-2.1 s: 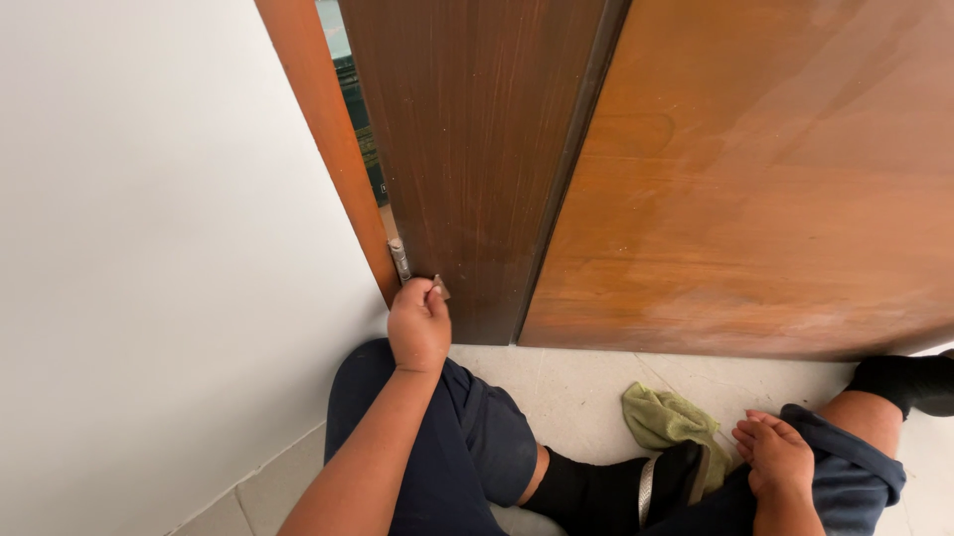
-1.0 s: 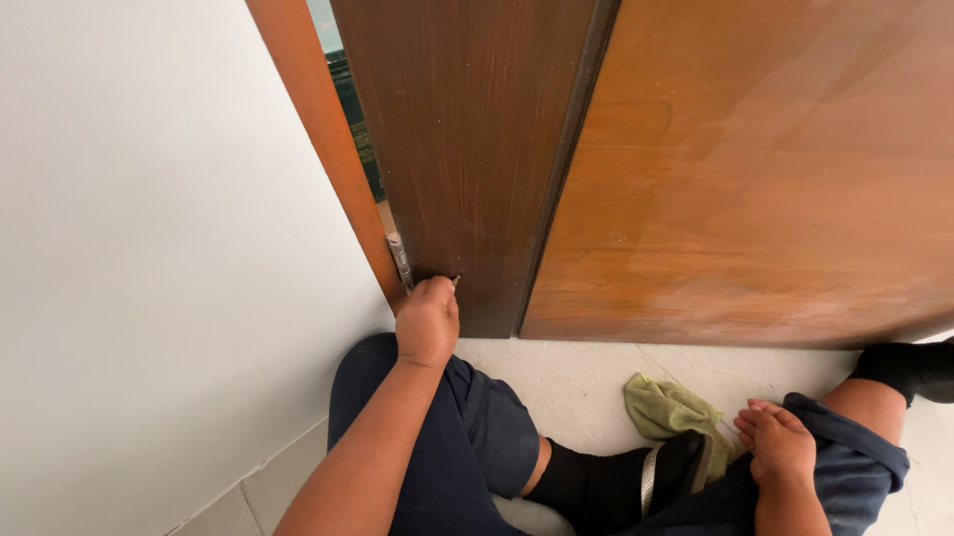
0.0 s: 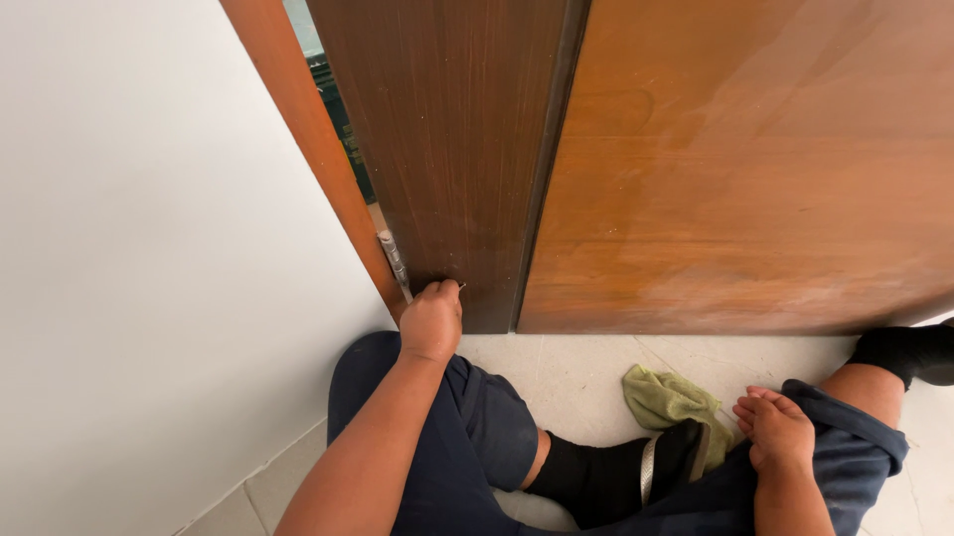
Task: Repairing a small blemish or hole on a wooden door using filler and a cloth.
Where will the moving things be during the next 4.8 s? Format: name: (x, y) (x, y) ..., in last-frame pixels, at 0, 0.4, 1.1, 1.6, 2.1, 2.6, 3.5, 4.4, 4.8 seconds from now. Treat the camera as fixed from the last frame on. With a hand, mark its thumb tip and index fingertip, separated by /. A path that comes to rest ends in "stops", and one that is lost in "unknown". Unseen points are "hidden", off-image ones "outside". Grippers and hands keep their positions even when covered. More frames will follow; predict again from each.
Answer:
small brown scraper piece: (461, 286) (462, 289) (458, 300) (460, 301) (461, 303) (459, 299) (507, 288) (482, 312) (475, 309)
left hand: (452, 298)/(453, 297) (450, 303)/(454, 299) (446, 308)/(448, 310) (445, 311)/(449, 310) (444, 312)/(449, 310) (444, 309)/(449, 307) (503, 294)/(500, 293) (468, 316)/(479, 311) (465, 315)/(466, 311)
right hand: (754, 396)/(748, 390) (754, 396)/(750, 390) (760, 397)/(756, 390) (762, 396)/(757, 390) (759, 395)/(756, 389) (760, 395)/(757, 390) (756, 401)/(756, 393) (769, 385)/(767, 379) (766, 386)/(763, 380)

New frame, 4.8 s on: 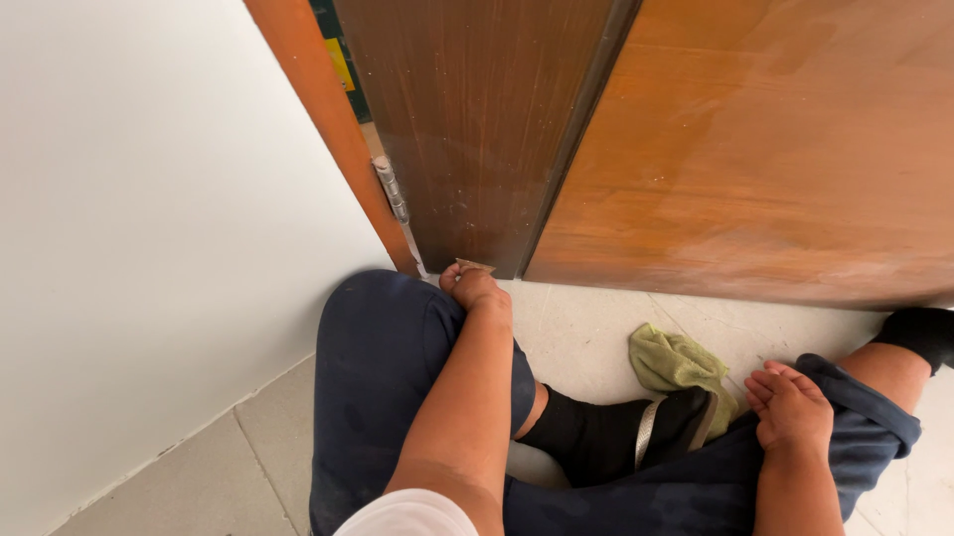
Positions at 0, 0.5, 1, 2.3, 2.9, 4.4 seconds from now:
small brown scraper piece: (473, 265) (470, 257) (469, 256) (465, 257) (464, 257) (425, 225)
left hand: (461, 270)/(462, 265) (466, 265)/(462, 258) (468, 265)/(462, 255) (463, 267)/(458, 258) (462, 267)/(456, 260) (417, 225)/(417, 221)

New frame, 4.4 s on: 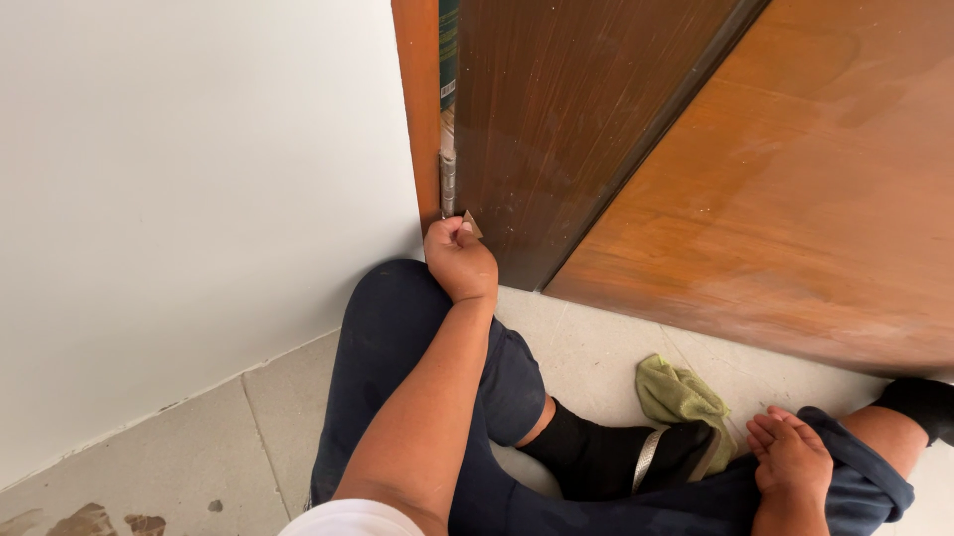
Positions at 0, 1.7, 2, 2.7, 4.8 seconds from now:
green cloth: (678, 396) hidden (508, 223) (574, 143) hidden
small brown scraper piece: (473, 225) (486, 295) (466, 300) (429, 309) (447, 233)
left hand: (465, 224)/(466, 220) (477, 293)/(476, 288) (461, 316)/(462, 305) (414, 293)/(414, 289) (437, 235)/(437, 234)

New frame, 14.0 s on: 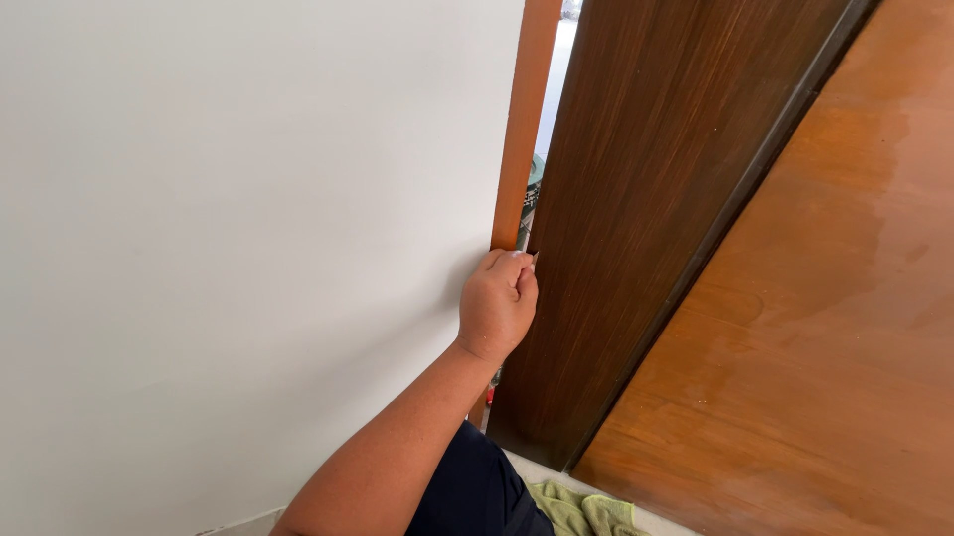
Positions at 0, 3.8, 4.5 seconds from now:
small brown scraper piece: (535, 259) hidden (537, 347)
left hand: (526, 266)/(531, 259) (611, 317)/(628, 303) (530, 353)/(531, 346)

